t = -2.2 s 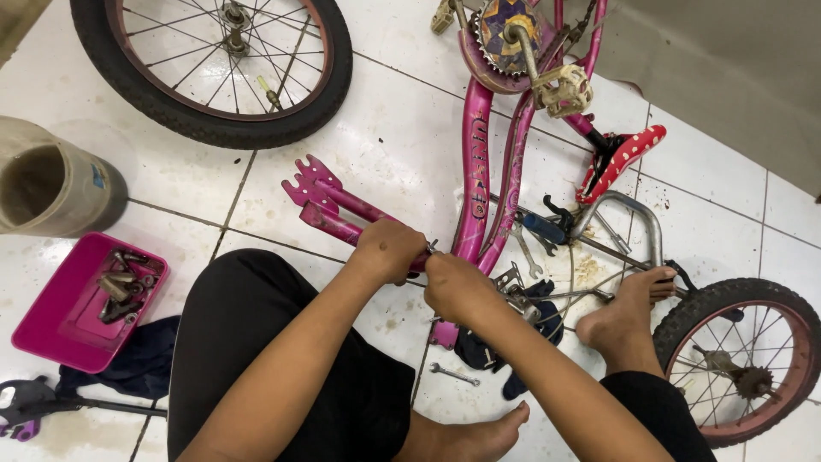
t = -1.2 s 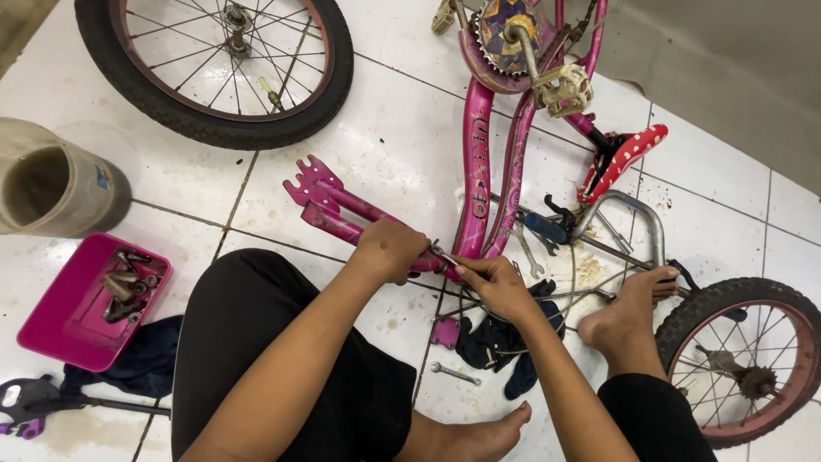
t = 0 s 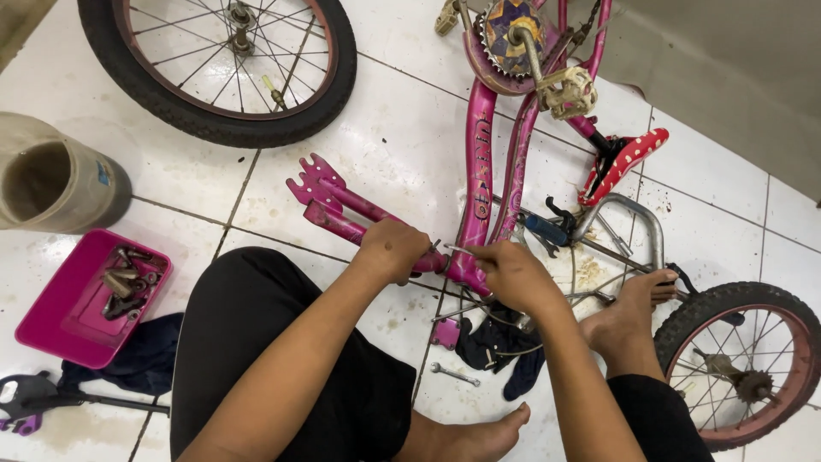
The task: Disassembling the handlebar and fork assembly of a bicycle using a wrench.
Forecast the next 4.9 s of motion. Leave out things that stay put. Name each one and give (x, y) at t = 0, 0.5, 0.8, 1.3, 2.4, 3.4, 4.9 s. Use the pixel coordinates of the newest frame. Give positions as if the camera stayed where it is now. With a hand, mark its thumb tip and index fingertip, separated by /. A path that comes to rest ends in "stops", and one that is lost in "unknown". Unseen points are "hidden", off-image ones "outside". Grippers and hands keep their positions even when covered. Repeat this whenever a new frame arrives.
small silver wrench: (462, 250) (447, 258) (446, 259) (438, 257) (463, 241) (446, 255) (438, 253)
left hand: (389, 275)/(414, 252) (392, 276)/(412, 256) (393, 275)/(415, 255) (392, 276)/(414, 256) (418, 281)/(411, 258) (401, 276)/(410, 254) (398, 275)/(413, 255)
right hand: (483, 268)/(469, 260) (462, 278)/(450, 259) (460, 284)/(447, 269) (457, 288)/(445, 263) (474, 247)/(465, 254) (462, 276)/(451, 260) (449, 281)/(446, 270)

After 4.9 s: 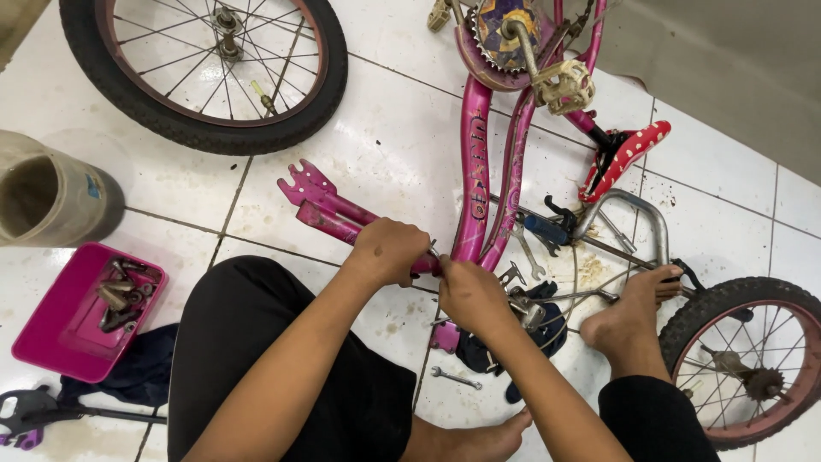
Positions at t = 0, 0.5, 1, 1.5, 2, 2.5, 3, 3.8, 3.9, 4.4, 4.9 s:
small silver wrench: (436, 254) (437, 255) (439, 247) (442, 239) (455, 249) (442, 257) (438, 258) (450, 237) (457, 237) (444, 256) (438, 253)
right hand: (447, 283)/(444, 271) (441, 278)/(445, 275) (424, 280)/(431, 280) (455, 262)/(463, 265) (467, 263)/(464, 251) (456, 275)/(446, 261) (449, 278)/(441, 263) (471, 251)/(463, 249) (471, 251)/(463, 245) (451, 271)/(443, 258) (462, 274)/(443, 257)

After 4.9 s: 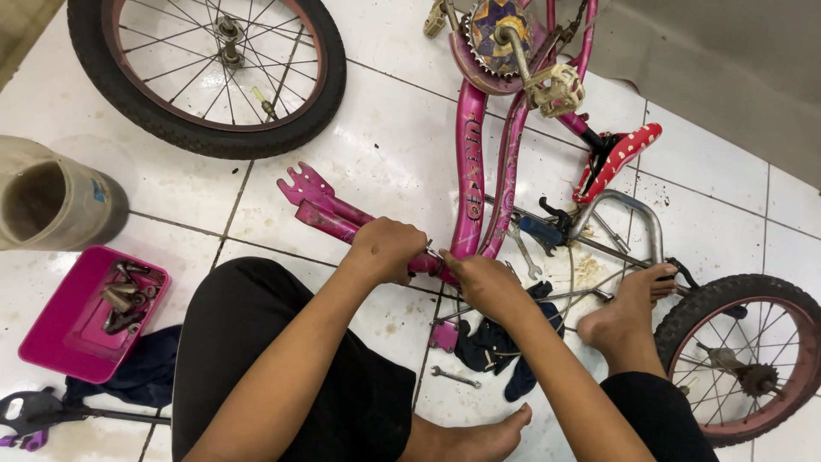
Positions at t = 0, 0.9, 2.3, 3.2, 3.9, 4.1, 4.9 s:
left hand: (395, 278)/(410, 254) (396, 277)/(408, 255) (392, 274)/(406, 254) (392, 274)/(406, 254) (395, 275)/(407, 254) (398, 277)/(405, 258) (374, 269)/(391, 235)
right hand: (460, 274)/(442, 258) (456, 280)/(441, 255) (446, 282)/(438, 265) (427, 272)/(435, 272) (437, 259)/(430, 255) (424, 243)/(424, 259) (450, 242)/(437, 237)

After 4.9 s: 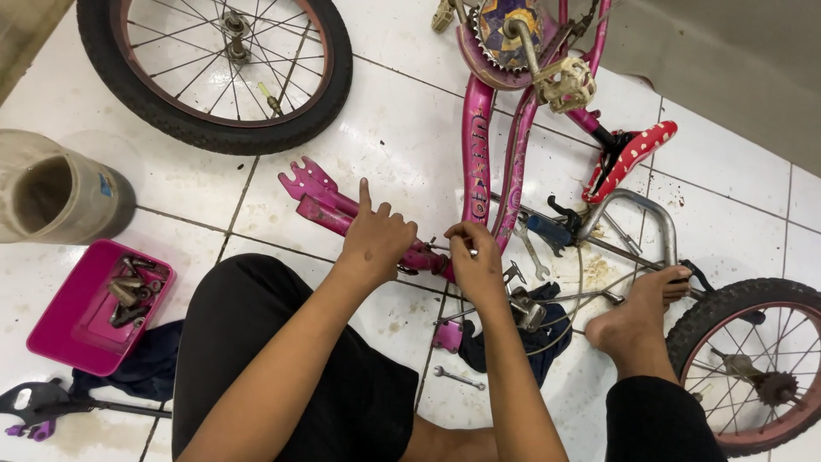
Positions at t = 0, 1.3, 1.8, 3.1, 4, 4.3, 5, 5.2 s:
small silver wrench: (452, 249) (447, 252) (442, 254) (436, 256) (440, 244) hidden hidden hidden
left hand: (381, 269)/(398, 236) (383, 270)/(391, 248) (382, 269)/(395, 244) (383, 269)/(395, 246) (386, 270)/(393, 253) stops
right hand: (457, 243)/(445, 238) (460, 251)/(460, 256) (449, 267)/(450, 267) (440, 283)/(438, 273) (444, 240)/(426, 238) (462, 225)/(447, 271) (426, 216)/(414, 207) (422, 211)/(400, 208)

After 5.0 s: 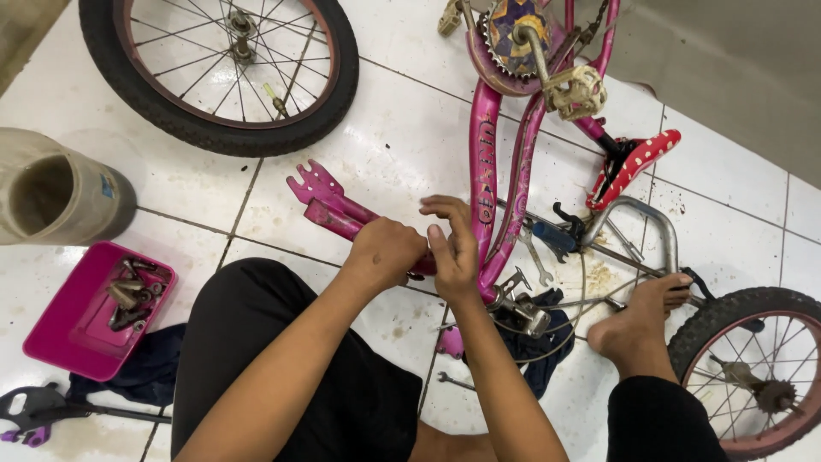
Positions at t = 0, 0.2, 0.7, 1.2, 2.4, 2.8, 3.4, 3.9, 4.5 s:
small silver wrench: hidden hidden hidden hidden (418, 241) (417, 225) (463, 237) (463, 251) (452, 266)
pink bicycle fork: (350, 219) (349, 217) (349, 216) (332, 202) (329, 201) (329, 202) (343, 220) stops
left hand: (394, 278)/(402, 260) (390, 277)/(398, 259) (389, 277)/(391, 251) (398, 234)/(371, 250) (383, 271)/(366, 249) (379, 276)/(369, 243) (413, 302)/(392, 263) (395, 267)/(398, 265) (394, 273)/(400, 259)
right hand: (432, 222)/(419, 213) (428, 217)/(406, 214) (425, 216)/(401, 216) (414, 221)/(394, 232) (401, 225)/(416, 248) (401, 207)/(417, 244) (482, 227)/(472, 234) (472, 265)/(460, 242) (467, 285)/(450, 262)

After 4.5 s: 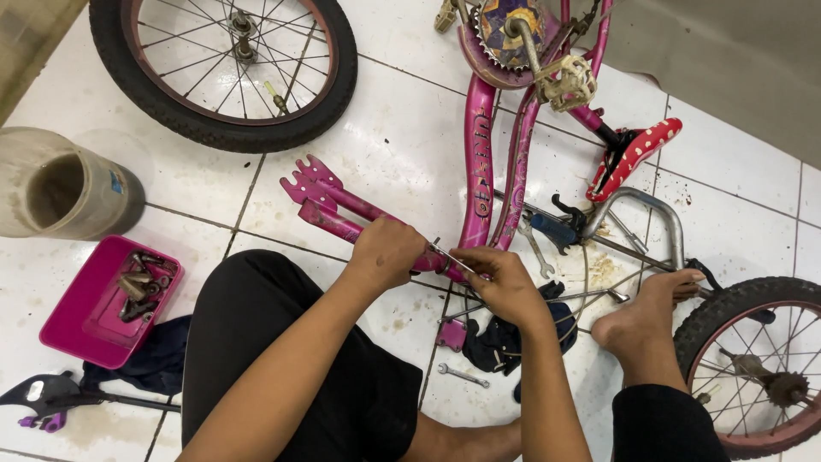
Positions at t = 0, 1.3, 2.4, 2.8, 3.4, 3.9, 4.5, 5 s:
small silver wrench: (453, 259) (446, 256) (444, 257) (436, 250) (447, 257) (458, 257) (449, 256) (444, 255)
left hand: (396, 267)/(402, 254) (393, 271)/(413, 248) (394, 270)/(412, 252) (395, 271)/(407, 252) (394, 268)/(413, 244) (397, 269)/(414, 250) (395, 270)/(421, 242) (395, 269)/(409, 252)
right hand: (469, 278)/(451, 255) (446, 278)/(452, 261) (445, 277)/(441, 269) (441, 273)/(434, 271) (461, 279)/(456, 272) (461, 268)/(461, 271) (458, 275)/(460, 266) (455, 279)/(449, 272)

